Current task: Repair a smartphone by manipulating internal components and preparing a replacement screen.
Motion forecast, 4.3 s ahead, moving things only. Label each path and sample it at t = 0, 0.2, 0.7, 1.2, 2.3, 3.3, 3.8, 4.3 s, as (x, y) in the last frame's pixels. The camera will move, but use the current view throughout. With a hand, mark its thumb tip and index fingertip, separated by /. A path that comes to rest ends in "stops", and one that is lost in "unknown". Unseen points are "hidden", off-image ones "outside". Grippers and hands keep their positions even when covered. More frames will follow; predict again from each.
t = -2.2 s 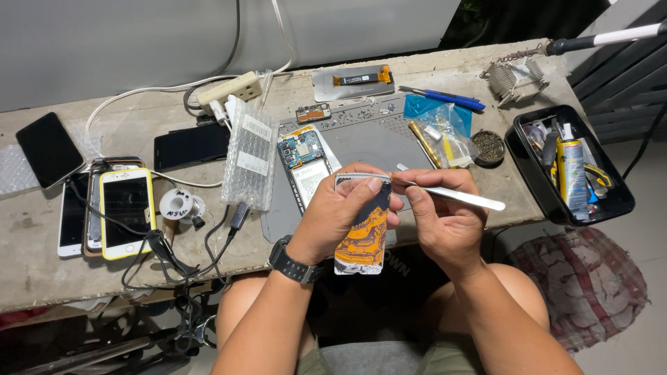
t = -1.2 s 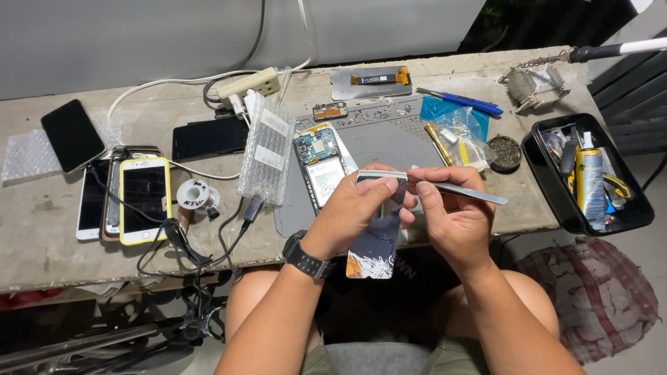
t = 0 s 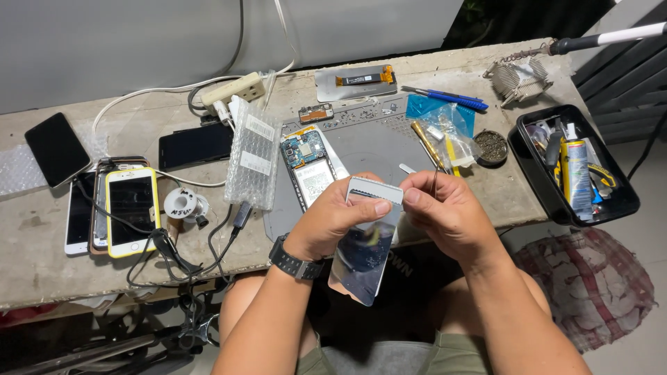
reflective translucent screen film: (365, 246) (363, 247) (364, 244) (366, 244) (378, 212) (367, 202) (340, 202) (325, 201)
white backlight sheet: (366, 240) (364, 241) (365, 239) (367, 239) (389, 207) (388, 205) (393, 201) (396, 195)
silver tweezers: (434, 183) (434, 183) (433, 182) (435, 182) (453, 194) (459, 192) hidden hidden
left hand: (387, 210)/(388, 199) (384, 208)/(387, 200) (382, 206)/(382, 198) (387, 206)/(386, 197) (397, 183)/(381, 173) (363, 184)/(372, 176) (307, 152)/(350, 146) (295, 149)/(333, 144)
right hand: (405, 192)/(399, 194) (403, 192)/(398, 194) (404, 190)/(395, 191) (404, 194)/(397, 194) (416, 186)/(415, 186) (419, 187)/(420, 185) (427, 175)/(429, 170) (440, 166)/(438, 165)

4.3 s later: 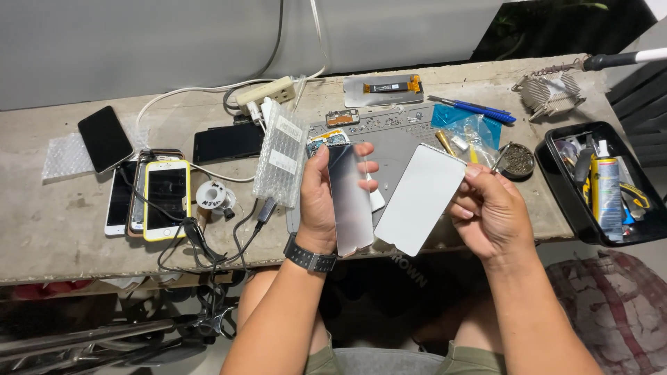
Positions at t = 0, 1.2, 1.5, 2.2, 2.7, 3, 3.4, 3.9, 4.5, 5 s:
reflective translucent screen film: (350, 200) (369, 198) (358, 184) (193, 74) (205, 102) (190, 120) stops
white backlight sheet: (420, 200) (428, 196) (429, 192) (426, 190) (421, 190) (420, 192) (421, 217) (401, 227) (405, 219) (407, 224)
silver tweezers: hidden hidden hidden hidden hidden hidden hidden (469, 172) (431, 187) (421, 188)
left hand: (325, 148)/(361, 146) (358, 166)/(354, 151) (343, 159)/(339, 134) (181, 57)/(185, 49) (174, 95)/(173, 74) (328, 115)/(327, 95) (411, 171)/(412, 157) (390, 179)/(390, 176) (398, 186)/(399, 182) (396, 183)/(399, 182)
right hand: (466, 174)/(464, 172) (471, 169)/(482, 178) (472, 168)/(483, 178) (466, 167)/(487, 175) (460, 168)/(484, 171) (461, 166)/(471, 171) (463, 179)/(463, 176) (437, 188)/(434, 186) (438, 202)/(429, 181) (463, 180)/(440, 179)

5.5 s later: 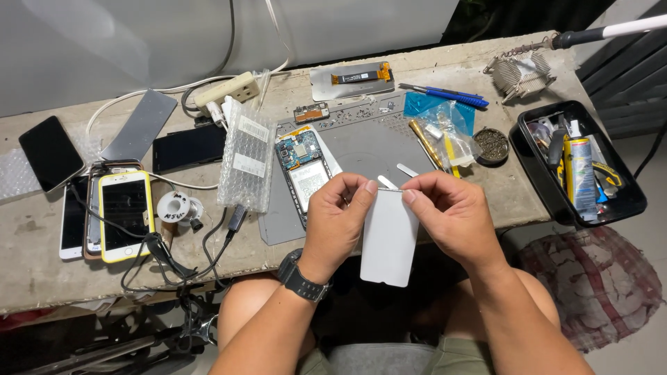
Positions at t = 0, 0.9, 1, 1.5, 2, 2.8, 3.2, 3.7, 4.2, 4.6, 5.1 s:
white backlight sheet: (389, 236) (401, 237) (402, 238) (411, 243) (412, 239) (394, 238) (393, 255) (389, 256) (384, 241) stops
left hand: (372, 181)/(373, 186) (373, 195)/(379, 190) (375, 196)/(380, 192) (371, 200)/(380, 201) (371, 198)/(378, 202) (361, 189)/(367, 196) (382, 198)/(385, 203) (376, 194)/(378, 201) (378, 196)/(377, 204) (383, 198)/(381, 207) (383, 198)/(380, 207)
right hand: (404, 191)/(401, 190) (409, 189)/(406, 188) (409, 189)/(406, 188) (410, 193)/(406, 193) (409, 190)/(405, 187) (413, 188)/(409, 196) (402, 194)/(400, 209) (405, 188)/(401, 205) (396, 199)/(390, 197) (398, 203)/(393, 199) (399, 204)/(394, 202)

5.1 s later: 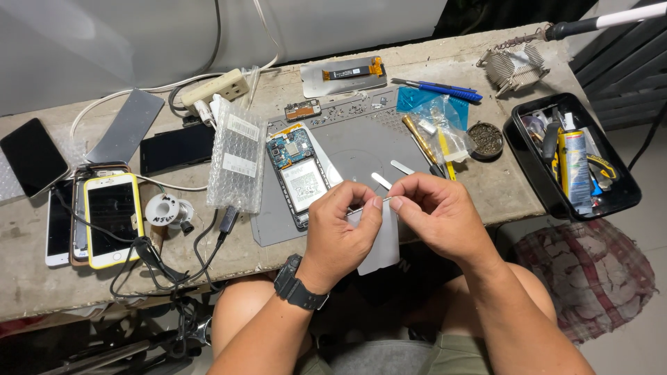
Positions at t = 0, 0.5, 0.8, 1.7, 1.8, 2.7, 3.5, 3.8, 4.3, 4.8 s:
white backlight sheet: (379, 236) (380, 238) (380, 245) (379, 228) (381, 229) (375, 226) (353, 227) (356, 231) (364, 230) (358, 239)
left hand: (376, 196)/(374, 206) (380, 197)/(378, 206) (373, 193)/(373, 200) (357, 185)/(357, 181) (359, 186)/(360, 184) (368, 188)/(368, 173) (346, 177)/(341, 174) (357, 180)/(347, 176) (368, 184)/(357, 174) (361, 185)/(355, 179)
right hand: (393, 201)/(388, 200) (399, 202)/(391, 202) (391, 196)/(385, 199) (411, 178)/(407, 179) (410, 179)/(406, 180) (404, 181)/(398, 180) (485, 138)/(480, 135) (493, 135)/(490, 128) (452, 89)/(445, 83) (414, 83)/(416, 87)

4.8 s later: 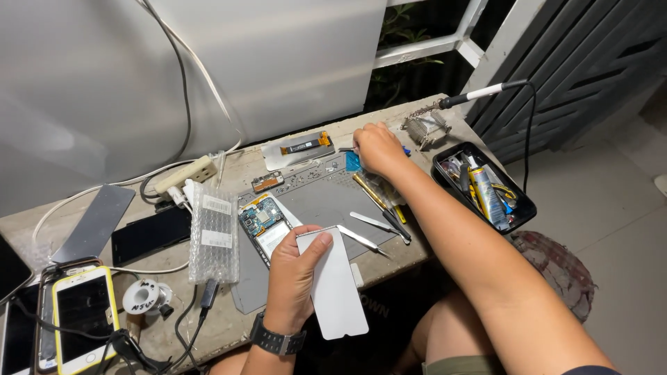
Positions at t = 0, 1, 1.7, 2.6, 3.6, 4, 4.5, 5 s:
blue-handled craft knife: (375, 150) (400, 226) (398, 228) (403, 229) stops
left hand: (328, 235)/(322, 231) (357, 241)/(347, 231) (346, 241)/(340, 236) (351, 247)/(342, 241) stops
right hand: (356, 146)/(358, 149) (367, 222)/(360, 215) (360, 244)/(355, 237) (358, 247)/(356, 242) (359, 248)/(354, 244) (358, 247)/(355, 243) (361, 246)/(355, 243) (363, 250)/(356, 244)

